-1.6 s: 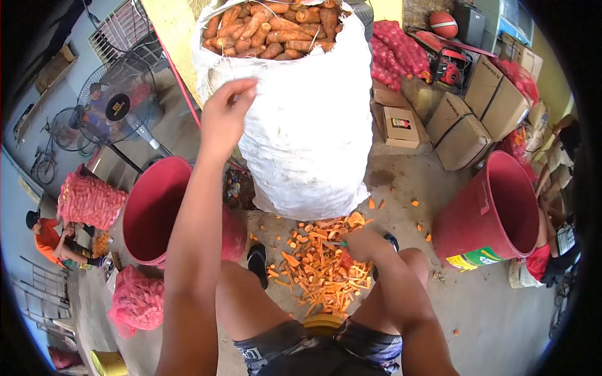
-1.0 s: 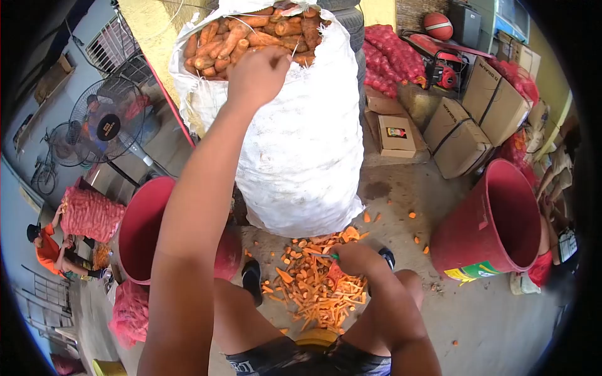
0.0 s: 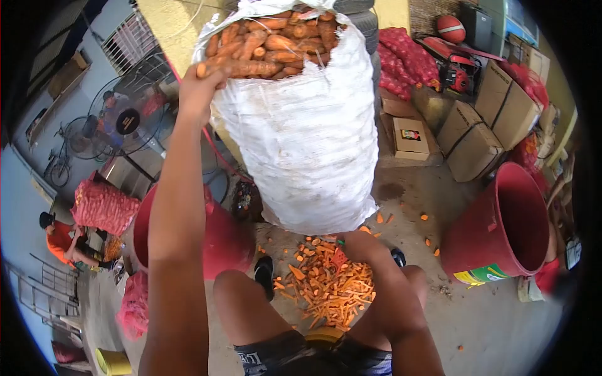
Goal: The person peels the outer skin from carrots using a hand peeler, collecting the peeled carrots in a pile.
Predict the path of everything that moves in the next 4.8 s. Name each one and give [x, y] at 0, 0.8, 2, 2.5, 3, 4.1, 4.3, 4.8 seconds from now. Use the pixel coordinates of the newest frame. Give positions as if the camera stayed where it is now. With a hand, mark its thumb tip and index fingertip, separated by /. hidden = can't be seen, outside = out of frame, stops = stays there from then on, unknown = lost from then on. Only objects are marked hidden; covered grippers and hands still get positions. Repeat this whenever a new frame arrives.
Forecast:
red hand peeler: [339, 258] [317, 261] [308, 260] [300, 264] [328, 237] [322, 236] [315, 240] [324, 234]
small green-handled knife: [338, 242] [324, 249] [321, 250] [317, 253] [341, 222] [338, 226] [331, 234] [339, 226]
long thick carrot: [216, 68] [282, 247] [287, 260] [295, 276] [289, 278] [291, 275] [288, 269] [289, 274]
left hand: [229, 69]/[219, 65] [293, 253]/[294, 254] [280, 244]/[281, 235] [290, 250]/[303, 247] [291, 262]/[301, 254] [291, 257]/[305, 263] [282, 251]/[295, 256] [288, 255]/[300, 262]
right hand: [345, 248]/[340, 240] [321, 254]/[321, 244] [306, 269]/[308, 252] [305, 265]/[302, 252] [329, 236]/[336, 225] [322, 237]/[327, 224] [312, 245]/[317, 233] [320, 238]/[327, 226]

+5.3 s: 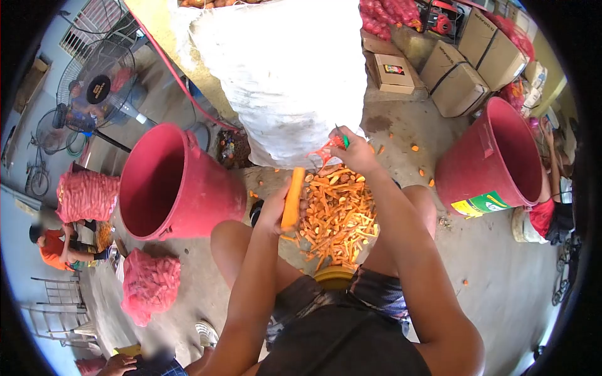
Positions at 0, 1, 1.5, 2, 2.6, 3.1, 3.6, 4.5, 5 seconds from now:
red hand peeler: [327, 150] [313, 169] [303, 188] [321, 153] [323, 152] [326, 152] [315, 167] [331, 175] [319, 189]
small green-handled knife: [343, 138] [329, 159] [318, 178] [336, 144] [338, 142] [337, 140] [327, 158] [331, 155] [318, 176]
left hand: [289, 178]/[304, 189] [290, 180]/[305, 189] [283, 175]/[302, 179] [281, 177]/[299, 187] [282, 178]/[298, 188] [293, 181]/[307, 189] [288, 178]/[305, 186] [289, 182]/[307, 192] [311, 191]/[309, 179]
right hand: [326, 154]/[330, 140] [311, 179]/[311, 160] [305, 199]/[303, 181] [320, 158]/[323, 143] [323, 156]/[329, 144] [324, 156]/[329, 139] [311, 179]/[312, 158] [337, 170]/[336, 159] [329, 182]/[325, 175]

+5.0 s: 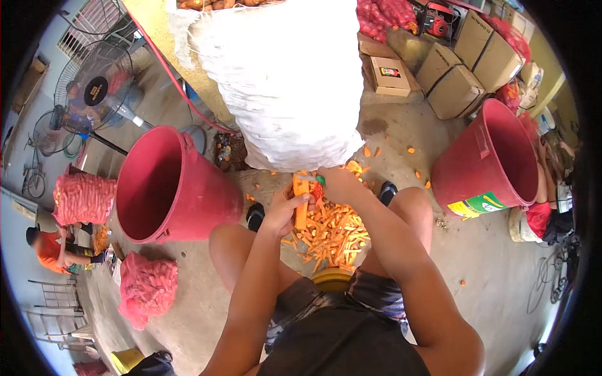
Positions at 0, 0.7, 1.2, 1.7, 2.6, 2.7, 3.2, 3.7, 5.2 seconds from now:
red hand peeler: [316, 192] [318, 202] [320, 200] [332, 208] [349, 186] [349, 184] [347, 174] [320, 173] [320, 182]
small green-handled knife: [315, 179] [316, 181] [319, 177] [324, 187] [342, 169] [342, 167] [342, 156] [323, 154] [324, 169]
long thick carrot: [301, 200] [292, 198] [294, 190] [290, 190] hidden hidden hidden hidden hidden
medium tapered carrot: hidden hidden hidden hidden outside outside outside [282, 135] [276, 182]
left hand: [309, 194]/[306, 182] [303, 198]/[302, 194] [298, 186]/[301, 194] [300, 196]/[288, 182] outside outside outside [293, 147]/[287, 136] [274, 174]/[275, 166]
right hand: [326, 185]/[322, 177] [323, 191]/[321, 181] [321, 187]/[324, 181] [334, 194]/[333, 193] [355, 172]/[346, 170] [355, 170]/[346, 169] [351, 161]/[344, 158] [328, 162]/[324, 155] [326, 177]/[323, 166]

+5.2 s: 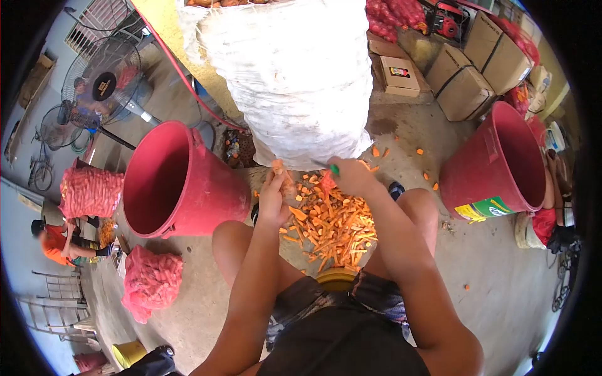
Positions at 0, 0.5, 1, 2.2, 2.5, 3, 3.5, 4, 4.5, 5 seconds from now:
red hand peeler: [327, 181] [327, 193] [318, 174] [319, 169] [329, 160] [325, 160] [325, 161] [305, 194] [312, 189] [321, 162]
small green-handled knife: [332, 168] [324, 173] [331, 162] [336, 157] [345, 150] [343, 149] [341, 147] [320, 182] [324, 174] [337, 151]
medium tapered carrot: [283, 180] [299, 179] [287, 182] [302, 196] [301, 198] [299, 199] [302, 200] [297, 200] [297, 193] [296, 194]
left hand: [282, 172]/[283, 164] [309, 186]/[291, 176] [281, 170]/[283, 160] [296, 181]/[308, 180] [299, 185]/[312, 190] [296, 183]/[309, 187] [296, 184]/[310, 187] [296, 182]/[309, 181] [292, 180]/[302, 180] [288, 179]/[301, 182]
right hand: [333, 176]/[331, 165] [330, 183]/[329, 173] [316, 184]/[320, 166] [319, 173]/[319, 160] [326, 162]/[329, 154] [326, 163]/[328, 153] [325, 162]/[327, 152] [311, 196]/[304, 180] [314, 181]/[311, 162] [321, 165]/[325, 150]

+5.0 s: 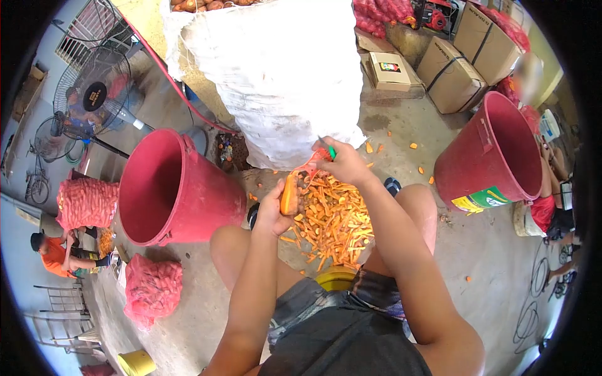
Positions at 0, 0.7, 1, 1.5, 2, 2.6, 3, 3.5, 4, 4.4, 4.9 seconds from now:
red hand peeler: [313, 162] [307, 189] [322, 161] [320, 157] [315, 165] [326, 155] [338, 162] [351, 169] [362, 176] [355, 111] [342, 157]
small green-handled knife: [328, 149] [318, 174] [332, 146] [332, 145] [329, 150] [337, 141] [297, 189] [322, 170] [356, 141] [388, 114] [348, 144]
medium tapered carrot: [290, 195] [293, 193] [294, 198] [295, 197] [295, 197] [292, 200] [281, 187] [293, 196] [140, 184] hidden hidden
left hand: [281, 180]/[294, 182] [287, 180]/[300, 182] [288, 183]/[302, 181] [287, 182]/[300, 181] [287, 181]/[301, 183] [290, 184]/[304, 189] [274, 172]/[280, 180] [283, 180]/[286, 183] [160, 157]/[169, 137] [285, 117]/[286, 106] outside
right hand: [314, 164]/[316, 149] [308, 188]/[303, 169] [325, 161]/[328, 143] [320, 162]/[324, 145] [319, 170]/[318, 150] [327, 159]/[331, 145] [311, 190]/[307, 181] [335, 183]/[334, 178] [370, 165]/[361, 162] [367, 121]/[365, 112] [352, 150]/[346, 144]

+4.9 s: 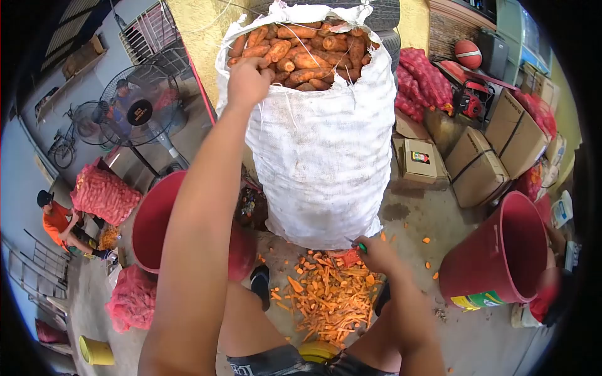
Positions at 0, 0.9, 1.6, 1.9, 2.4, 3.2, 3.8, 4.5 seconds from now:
red hand peeler: [349, 257] [334, 262] [325, 282] [327, 270] [319, 270] [320, 267] [322, 263] [336, 249]
small green-handled knife: [358, 245] [345, 249] [325, 261] [339, 258] [337, 252] [339, 250] [340, 249] [356, 238]
short stubby carrot: [264, 64] [284, 226] [301, 269] [289, 262] [302, 275] [303, 276] [302, 273] [297, 281]
left hand: [264, 67]/[265, 63] [290, 231]/[288, 220] [306, 273]/[303, 261] [296, 277]/[289, 246] [304, 292]/[302, 260] [302, 291]/[302, 262] [300, 287]/[302, 258] [289, 297]/[302, 263]
right hand: [360, 253]/[357, 245] [346, 257]/[343, 248] [334, 277]/[332, 268] [327, 275]/[328, 261] [319, 275]/[323, 257] [319, 272]/[323, 255] [320, 268]/[325, 249] [332, 253]/[340, 238]

